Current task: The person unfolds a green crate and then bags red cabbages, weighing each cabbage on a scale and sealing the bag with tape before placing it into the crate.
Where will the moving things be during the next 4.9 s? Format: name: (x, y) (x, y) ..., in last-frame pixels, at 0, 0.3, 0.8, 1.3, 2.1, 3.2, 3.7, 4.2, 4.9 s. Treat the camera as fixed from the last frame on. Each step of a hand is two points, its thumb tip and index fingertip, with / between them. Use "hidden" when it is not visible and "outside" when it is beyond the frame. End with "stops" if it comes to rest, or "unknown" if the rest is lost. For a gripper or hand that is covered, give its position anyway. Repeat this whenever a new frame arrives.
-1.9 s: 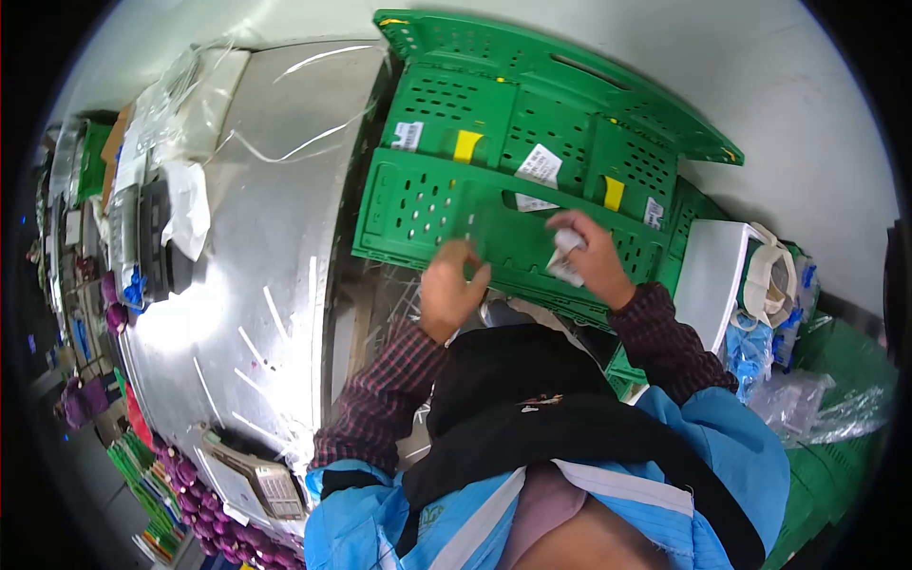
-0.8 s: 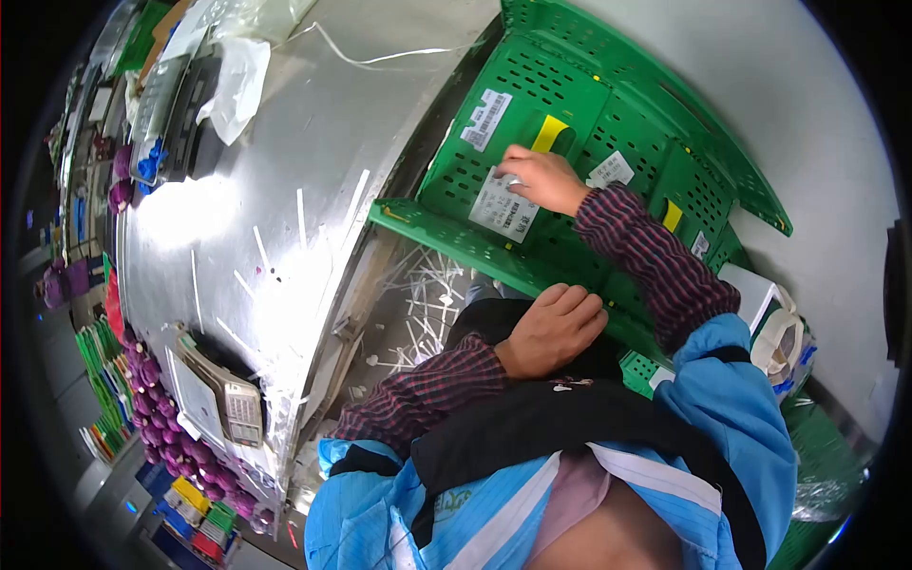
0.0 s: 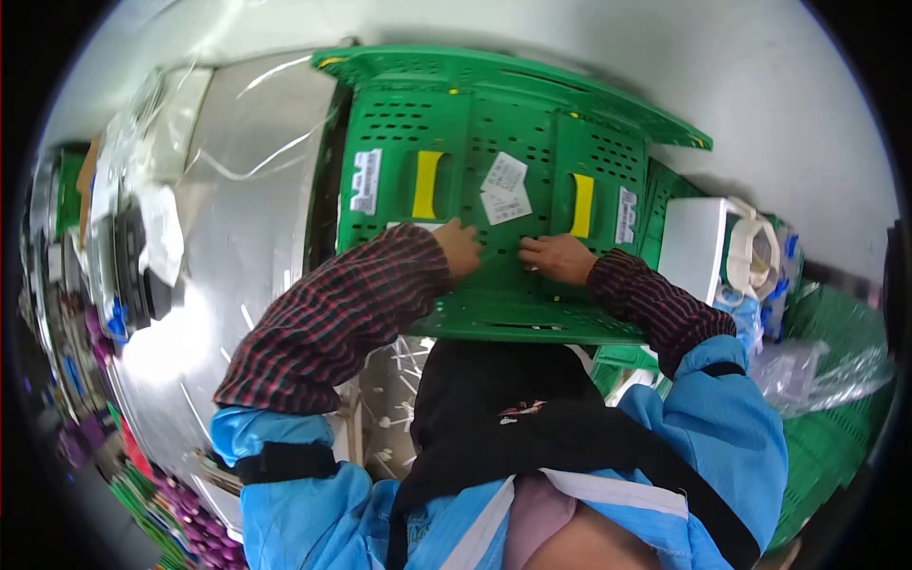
green folding crate: (499, 192) (503, 201) (526, 194) (484, 197) (397, 520) (258, 524) stops
crumpled white paper label: hidden hidden hidden hidden hidden outside outside (417, 566) hidden
left hand: (456, 271)/(460, 264) (459, 274)/(455, 256) (317, 260)/(303, 254) (325, 199)/(292, 176) (231, 549)/(191, 529) outside outside (420, 567)/(415, 565) outside
right hand: (533, 268)/(530, 257) (548, 268)/(543, 257) (690, 276)/(693, 276) (702, 233)/(702, 209) (765, 349)/(749, 314) outside outside outside outside

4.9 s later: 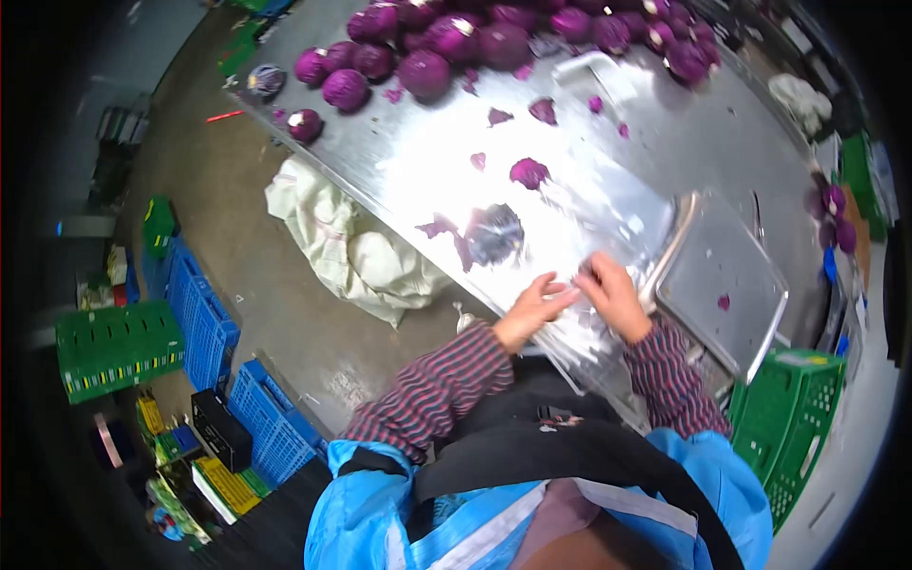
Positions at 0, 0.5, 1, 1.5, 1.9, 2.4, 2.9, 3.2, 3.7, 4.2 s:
red cabbage: (425, 74) (425, 74) (420, 73) (471, 76) (739, 233) (765, 318) (765, 318) (765, 318) (765, 318) (746, 306)
clear plastic bag: (591, 292) (528, 236) (407, 145) (420, 131) (564, 148) (690, 254) (593, 335) (642, 335) (726, 365) (753, 304)
left hand: (570, 291)/(560, 281) (512, 196)/(531, 162) (394, 107)/(394, 102) (419, 102)/(421, 99) (511, 82)/(515, 82) (683, 193)/(703, 168) (614, 281)/(632, 282) (654, 279)/(649, 272) (751, 328)/(750, 330) (750, 257)/(745, 256)
right hand: (578, 280)/(586, 274) (542, 192)/(545, 185) (421, 62)/(460, 58) (486, 64)/(490, 70) (729, 256)/(754, 207) (758, 290)/(785, 250) (618, 372)/(622, 357) (781, 434)/(797, 443) (783, 382)/(805, 342) (771, 325)/(766, 323)

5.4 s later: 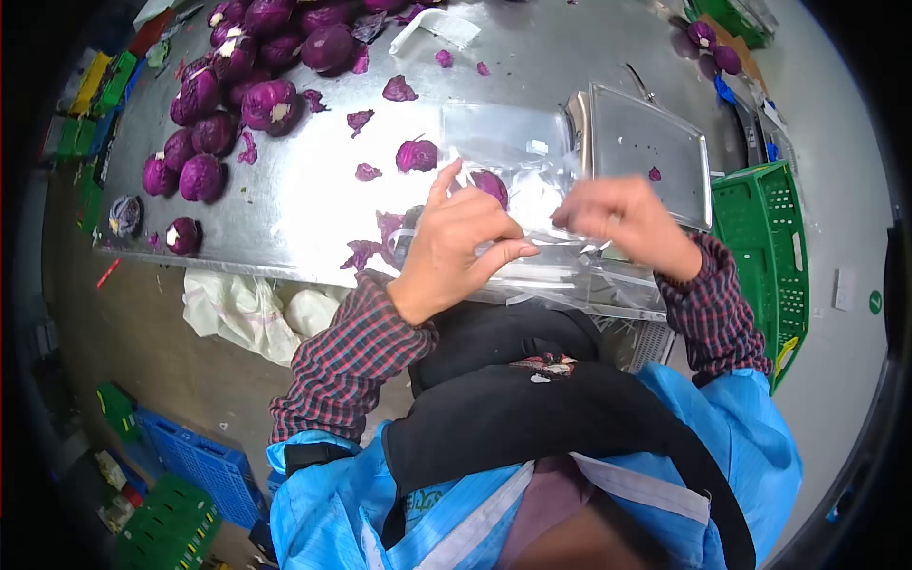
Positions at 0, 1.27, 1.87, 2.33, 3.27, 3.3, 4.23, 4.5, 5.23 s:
red cabbage: (484, 192) (507, 202) (485, 189) (473, 189) (617, 161) (626, 165) (672, 159) (680, 158) (774, 230)
clear plastic bag: (520, 221) (542, 231) (487, 172) (490, 190) (624, 138) (633, 143) (677, 159) (683, 153) (774, 222)
white tape backing strip: (556, 239) (733, 342) hidden hidden hidden hidden hidden hidden hidden
left hand: (524, 253)/(513, 241) (514, 283)/(508, 267) (413, 165)/(417, 174) (477, 184)/(457, 134) (609, 101)/(617, 133) (623, 104)/(624, 130) (665, 130)/(633, 110) (684, 145)/(660, 139) (642, 243)/(640, 232)
right hand: (568, 225)/(567, 216) (710, 337)/(710, 328) (542, 129)/(534, 139) (536, 164)/(535, 173) (653, 130)/(639, 123) (659, 134)/(648, 129) (731, 192)/(758, 163) (688, 182)/(679, 129) (789, 224)/(778, 220)

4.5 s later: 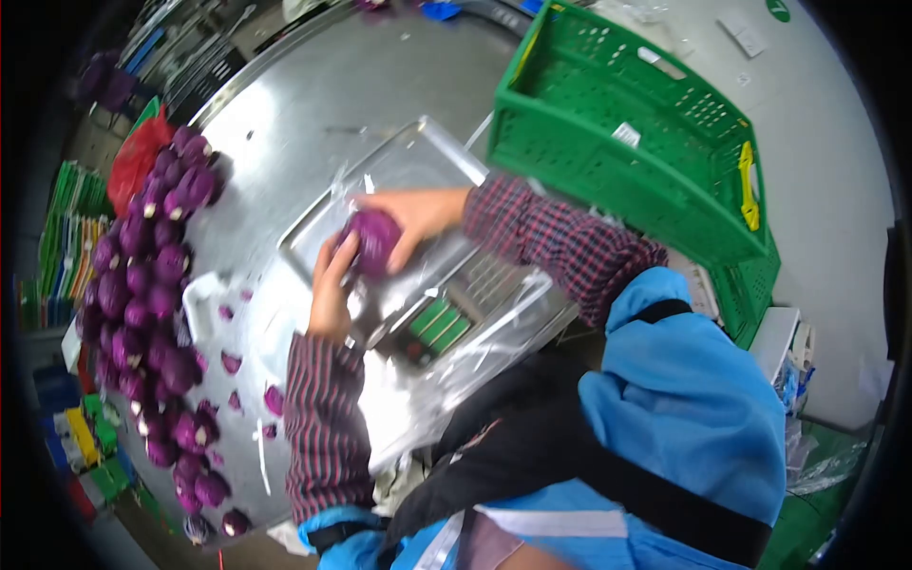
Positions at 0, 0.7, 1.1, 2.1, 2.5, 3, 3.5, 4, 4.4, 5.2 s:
red cabbage: (370, 242) (616, 76) (595, 99) hidden hidden hidden hidden hidden hidden (583, 124)
red cabbage: (194, 430) (194, 430) (194, 430) (194, 430) (194, 430) (194, 430) (200, 426) (187, 488) (257, 453) (290, 471)
clear plastic bag: (370, 228) (606, 69) (582, 90) hidden hidden hidden hidden hidden hidden hidden
clear plastic bag: hidden hidden (363, 399) (274, 458) (236, 467) (231, 453) (223, 430) (194, 482) (275, 458) (306, 466)
white tape backing strip: hidden hidden hidden hidden hidden hidden hidden (173, 494) (262, 465) hidden
left hand: (351, 237)/(354, 229) (433, 343)/(424, 333) (362, 407)/(320, 393) (241, 483)/(235, 464) (234, 509)/(230, 506) (235, 491)/(242, 490) (193, 451)/(192, 444) (176, 495)/(178, 498) (234, 466)/(229, 462) (324, 490)/(315, 490)
right hand: (393, 263)/(350, 201) (621, 52)/(609, 60) (572, 79)/(569, 69) (217, 461)/(228, 454) (186, 491)/(162, 467) (183, 452)/(188, 447) (181, 404)/(185, 397) (159, 484)/(159, 478) (282, 457)/(270, 451) (323, 515)/(310, 489)

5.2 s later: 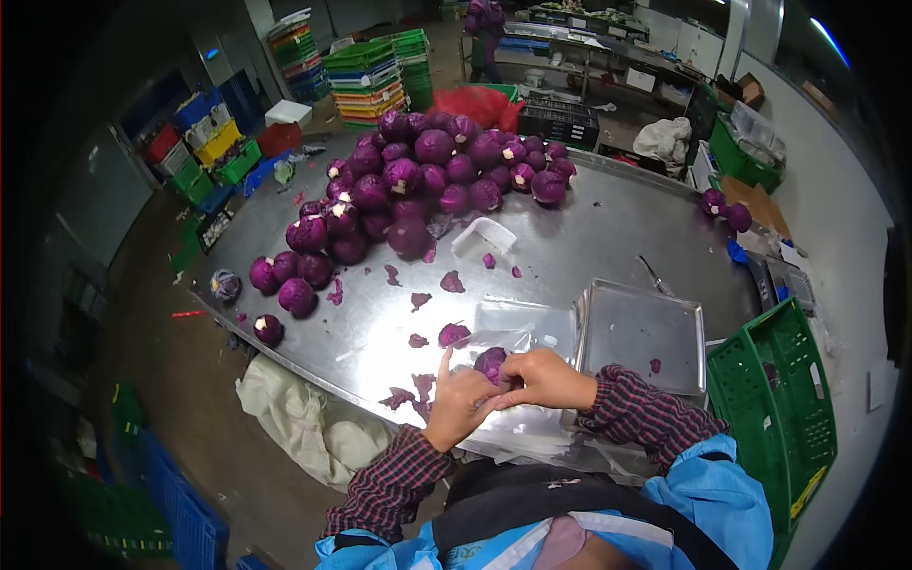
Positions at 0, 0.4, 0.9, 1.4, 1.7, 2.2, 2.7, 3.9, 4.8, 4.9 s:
red cabbage: (493, 366) (489, 364) (487, 369) (491, 372) (492, 360) (508, 382) (510, 364) (641, 345) (794, 357) (787, 361)
clear plastic bag: (506, 378) (501, 389) (501, 387) (508, 388) (496, 350) (522, 375) (521, 345) (656, 335) (794, 357) (787, 360)
left hand: (501, 400)/(499, 392) (500, 391)/(489, 387) (486, 418)/(481, 413) (494, 414)/(471, 395) (437, 355)/(439, 358) (509, 406)/(504, 353) (496, 348)/(514, 350) (563, 377)/(563, 344) (767, 349)/(763, 336) (760, 351)/(757, 343)
right hand: (500, 406)/(511, 387) (500, 404)/(502, 383) (626, 453)/(616, 439) (530, 346)/(521, 344) (540, 297)/(538, 307) (552, 354)/(559, 343) (558, 308)/(547, 314) (723, 369)/(738, 352) (813, 354)/(795, 336) (805, 361)/(789, 345)

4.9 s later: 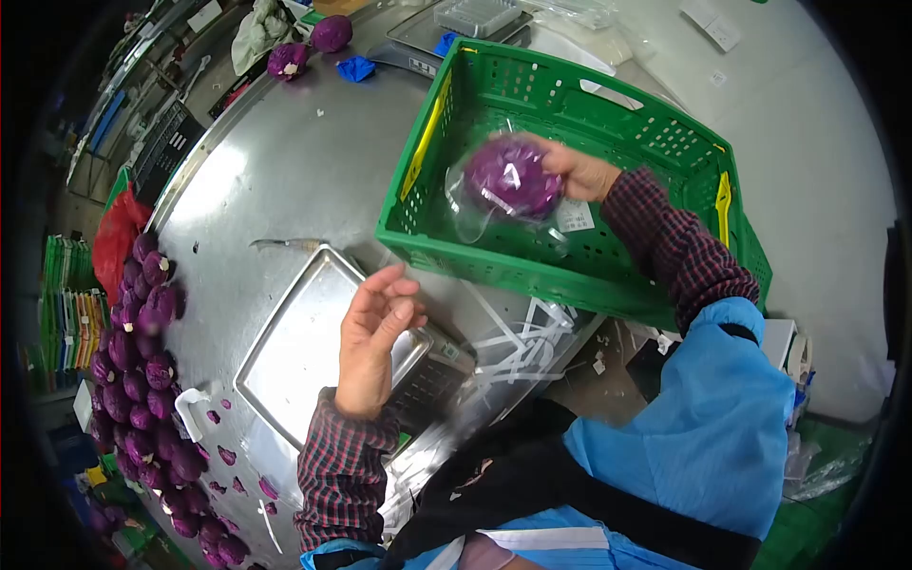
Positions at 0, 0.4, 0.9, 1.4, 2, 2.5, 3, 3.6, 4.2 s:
red cabbage: (513, 178) (466, 222) (462, 161) (399, 224) hidden hidden hidden hidden hidden
clear plastic bag: (506, 188) (465, 205) (467, 176) hidden hidden hidden hidden hidden hidden
clear plastic bag: hidden hidden hidden (325, 470) (325, 492) (299, 502) (292, 481) (278, 472) (279, 521)
dark cabbage leaf: (300, 542) (300, 542) (300, 542) (292, 484) (240, 516) stops
left hand: (406, 306)/(402, 271) (445, 283)/(429, 250) (405, 423)/(398, 410) (318, 488)/(304, 479) (274, 545)/(269, 541) (271, 548)/(262, 545) (285, 534)/(272, 516) (287, 530)/(288, 524) (253, 563)/(253, 559)
right hand: (547, 161)/(496, 142) (484, 232)/(468, 176) (460, 160)/(465, 139) (369, 207)/(355, 168) (303, 495)/(304, 488) (258, 513)/(261, 510) (252, 506)/(256, 504) (226, 489)/(230, 484) (186, 486)/(163, 460)

